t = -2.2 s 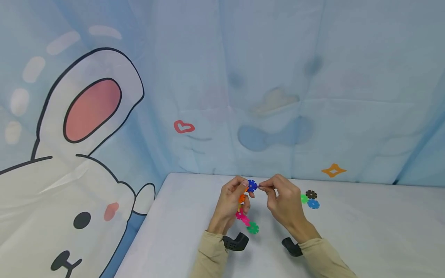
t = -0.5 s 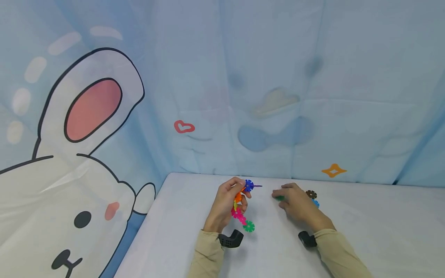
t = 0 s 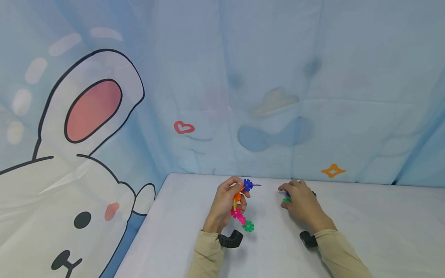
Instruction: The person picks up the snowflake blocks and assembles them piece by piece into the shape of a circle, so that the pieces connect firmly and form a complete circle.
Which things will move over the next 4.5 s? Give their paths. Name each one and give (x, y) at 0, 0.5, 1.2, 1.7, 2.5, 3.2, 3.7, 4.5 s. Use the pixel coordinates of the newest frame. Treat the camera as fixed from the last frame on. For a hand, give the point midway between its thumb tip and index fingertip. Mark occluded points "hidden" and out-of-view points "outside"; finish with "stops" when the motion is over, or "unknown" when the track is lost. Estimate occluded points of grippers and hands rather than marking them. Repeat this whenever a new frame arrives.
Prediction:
multicolored snowflake block chain: (236, 205) (235, 204) (234, 202) (233, 200) (234, 200) (241, 203) (249, 203) (239, 204)
green snowflake block: (286, 200) (288, 201) (275, 176) (268, 179) (267, 179) (268, 180) (257, 188) (269, 177)
left hand: (256, 183) (255, 182) (254, 180) (253, 178) (254, 179) (258, 178) (265, 180) (258, 181)
right hand: (290, 197) (293, 202) (287, 172) (282, 176) (282, 176) (283, 179) (273, 184) (283, 175)

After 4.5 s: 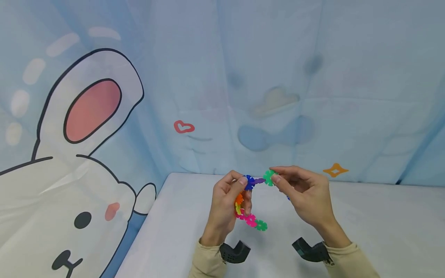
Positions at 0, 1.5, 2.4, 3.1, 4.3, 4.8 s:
multicolored snowflake block chain: (238, 205) (251, 216) (241, 213) (237, 212) (232, 214) (238, 217)
purple snowflake block: (259, 181) (255, 191) (244, 186) (243, 185) hidden hidden
green snowflake block: (270, 178) (265, 182) (250, 179) (249, 178) (248, 181) (254, 182)
dark blue snowflake block: hidden hidden (292, 196) (288, 181) (274, 178) (266, 183)
left hand: (258, 182) (270, 184) (255, 181) (256, 177) (255, 181) (261, 182)
right hand: (284, 175) (281, 179) (301, 197) (301, 183) (288, 180) (281, 185)

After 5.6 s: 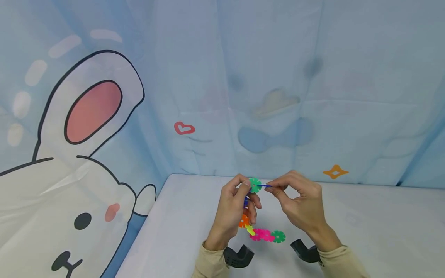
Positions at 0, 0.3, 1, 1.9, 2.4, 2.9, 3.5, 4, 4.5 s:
multicolored snowflake block chain: (245, 222) (238, 218) (236, 217) (237, 218) (236, 217) (239, 219) (239, 222) (242, 222) (245, 224)
green snowflake block: (254, 185) (247, 184) (246, 184) (246, 184) (245, 184) (248, 185) (251, 186) stops
dark blue snowflake block: (264, 185) (256, 183) (255, 183) (255, 184) (254, 183) (258, 184) (262, 187) stops
white snowflake block: (300, 211) (300, 211) (299, 209) (298, 208) (291, 191) (281, 184) (275, 189) stops
right hand: (279, 186) (288, 183) (312, 207) (310, 206) (299, 190) (293, 183) (287, 188) (285, 189) (283, 187)

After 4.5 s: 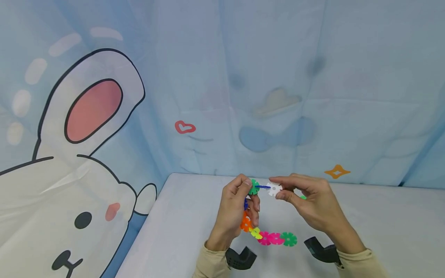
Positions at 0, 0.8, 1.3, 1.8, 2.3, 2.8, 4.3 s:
multicolored snowflake block chain: (246, 224) (248, 227) (246, 229) (244, 227) (245, 229) (240, 227) (255, 232)
green snowflake block: (253, 187) (254, 191) (249, 198) (243, 196) (238, 198) (233, 195) (247, 199)
dark blue snowflake block: (263, 187) (263, 189) (259, 193) (251, 188) (244, 190) (239, 187) (252, 190)
white snowflake block: (274, 189) (273, 187) (267, 189) (258, 184) (251, 183) (245, 182) (258, 184)
light green snowflake block: (304, 198) (304, 198) (304, 198) (304, 198) (306, 200) (306, 197) (269, 187)
left hand: (264, 186) (270, 184) (267, 187) (262, 185) (258, 184) (252, 184) (264, 183)
right hand: (284, 187) (284, 184) (279, 183) (321, 188) (315, 198) (317, 197) (282, 190)

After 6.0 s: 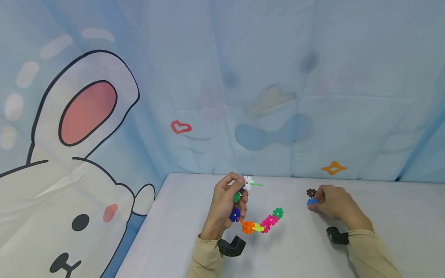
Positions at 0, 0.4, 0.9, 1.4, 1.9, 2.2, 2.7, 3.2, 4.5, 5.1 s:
multicolored snowflake block chain: (248, 227) (248, 227) (248, 227) (251, 229) (255, 227) (249, 228) (255, 231) (255, 234) (256, 231) (261, 231)
green snowflake block: (237, 197) (237, 197) (236, 196) (238, 198) (243, 200) (240, 200) (243, 210) (237, 210) stops
dark blue snowflake block: (242, 190) (241, 190) (241, 189) (243, 191) hidden hidden hidden (237, 201) hidden hidden
white snowflake block: (248, 183) (248, 183) (247, 182) (248, 182) (251, 183) (249, 183) (246, 196) (241, 195) stops
light green snowflake block: (257, 185) (258, 184) (257, 183) (257, 183) (261, 185) (258, 183) (254, 191) (248, 187) stops
light blue snowflake block: (313, 202) (299, 185) (274, 182) (269, 185) (271, 185) (268, 183) (264, 187) (257, 183) (253, 181) (254, 180)
brown snowflake block: (311, 192) (311, 192) (311, 192) (311, 192) (311, 192) (311, 192) (311, 192) hidden (278, 176) (266, 183)
left hand: (256, 181) (256, 181) (255, 180) (257, 180) (260, 183) (259, 182) (264, 185) (262, 183) stops
right hand: (322, 202) (306, 188) (287, 179) (283, 182) (283, 184) (281, 182) (276, 185) (293, 176) (292, 180) (279, 185)

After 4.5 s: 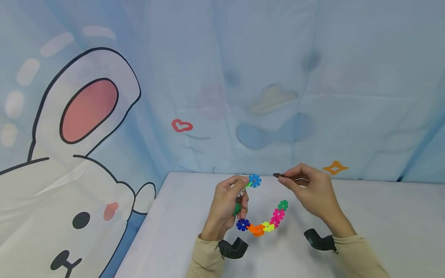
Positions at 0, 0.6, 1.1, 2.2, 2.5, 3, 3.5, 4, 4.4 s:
multicolored snowflake block chain: (257, 230) (262, 230) (263, 231) (257, 230) (258, 227) (259, 214) (257, 214) stops
green snowflake block: (237, 208) (239, 209) (243, 210) hidden hidden (228, 203) (229, 202) (230, 206) (231, 207)
white snowflake block: (241, 193) (243, 192) (246, 195) hidden hidden (227, 186) (226, 185) (230, 191) hidden
light green snowflake block: (248, 185) (249, 183) (253, 186) (256, 190) (253, 187) (230, 176) (229, 177) (236, 183) (237, 186)
light blue snowflake block: (254, 181) (255, 179) (258, 181) (260, 185) (257, 182) (235, 169) (235, 169) (242, 175) (244, 179)
brown snowflake block: (279, 175) (267, 182) (269, 184) (268, 189) (264, 186) (245, 169) (245, 169) (255, 177) (255, 181)
left hand: (262, 180) (261, 179) (265, 181) (267, 184) (264, 181) (243, 173) (241, 172) (248, 176) (249, 180)
right hand: (293, 179) (281, 184) (281, 187) (281, 190) (277, 188) (286, 169) (280, 176) (279, 178) (279, 182)

